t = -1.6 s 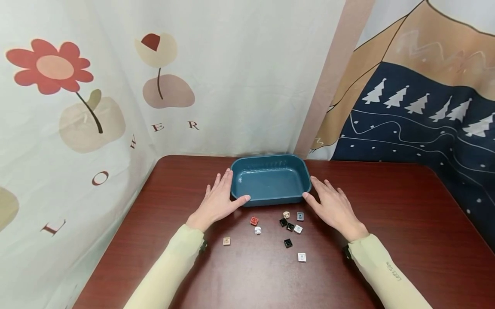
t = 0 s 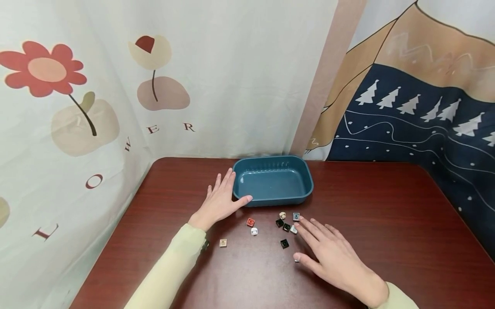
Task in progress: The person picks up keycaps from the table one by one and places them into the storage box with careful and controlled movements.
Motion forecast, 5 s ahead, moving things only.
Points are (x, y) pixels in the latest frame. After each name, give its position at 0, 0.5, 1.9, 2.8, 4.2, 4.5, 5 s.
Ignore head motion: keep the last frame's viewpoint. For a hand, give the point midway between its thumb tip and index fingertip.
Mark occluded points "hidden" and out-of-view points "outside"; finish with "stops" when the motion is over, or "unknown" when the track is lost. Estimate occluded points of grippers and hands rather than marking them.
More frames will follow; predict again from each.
white keycap: (297, 260) (297, 260) (299, 234) (293, 193) (287, 183) (288, 184) (292, 189)
right hand: (288, 241) (285, 258) (292, 237) (283, 196) (277, 181) (278, 183) (278, 188)

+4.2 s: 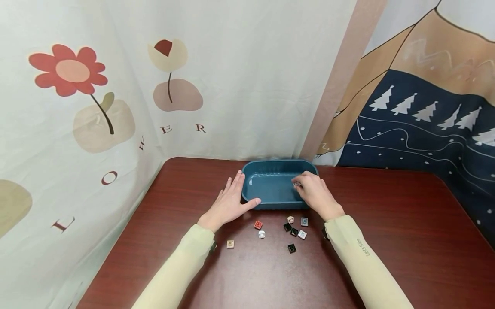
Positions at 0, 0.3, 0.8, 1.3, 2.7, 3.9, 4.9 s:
black keycap: (292, 248) (292, 248) (292, 248) (292, 248) hidden (291, 246) (295, 214)
right hand: (287, 185) (287, 186) (287, 191) (281, 214) (278, 254) (285, 249) (286, 218)

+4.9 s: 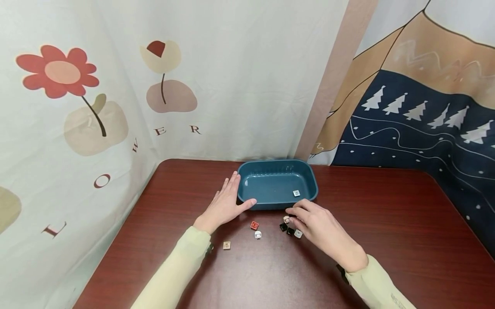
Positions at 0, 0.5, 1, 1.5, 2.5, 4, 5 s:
black keycap: (291, 215) (290, 198) (285, 188) (282, 188) (282, 194) stops
right hand: (281, 219) (280, 200) (275, 190) (273, 187) (275, 197) (282, 233) (288, 238)

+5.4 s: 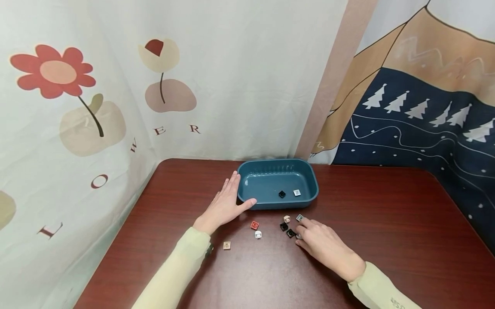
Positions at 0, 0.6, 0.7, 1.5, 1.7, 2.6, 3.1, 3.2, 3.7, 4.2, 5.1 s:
white keycap: (299, 236) (303, 238) (305, 238) (306, 213) (305, 209) (299, 187) (294, 187) (294, 187) (291, 196) stops
right hand: (291, 240) (295, 242) (296, 241) (297, 216) (295, 212) (290, 188) (284, 189) (284, 189) (280, 188) (282, 190) (289, 214)

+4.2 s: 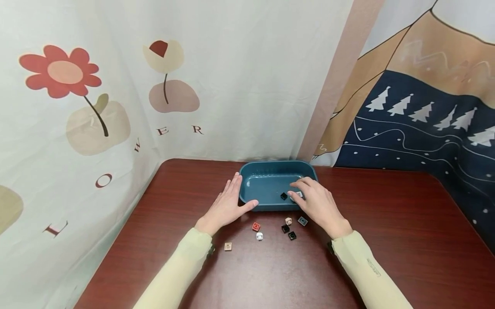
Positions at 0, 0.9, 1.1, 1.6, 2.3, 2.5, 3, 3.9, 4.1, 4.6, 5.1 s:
gray-blue keycap: (302, 221) (302, 221) (302, 221) hidden hidden hidden (304, 231) (309, 232) (310, 230) (308, 223) (304, 212)
right hand: (284, 192) (291, 215) (292, 221) (291, 229) (292, 229) (292, 229) (297, 233) (301, 235) (301, 234) (299, 225) (295, 215)

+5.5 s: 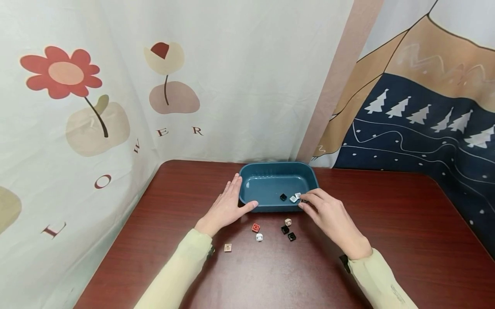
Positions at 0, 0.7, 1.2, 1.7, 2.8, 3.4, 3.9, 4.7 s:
gray-blue keycap: (302, 201) (297, 187) (291, 185) (290, 187) (290, 192) stops
right hand: (293, 203) (288, 187) (282, 185) (280, 186) (280, 184) (283, 189) (284, 197) (282, 218)

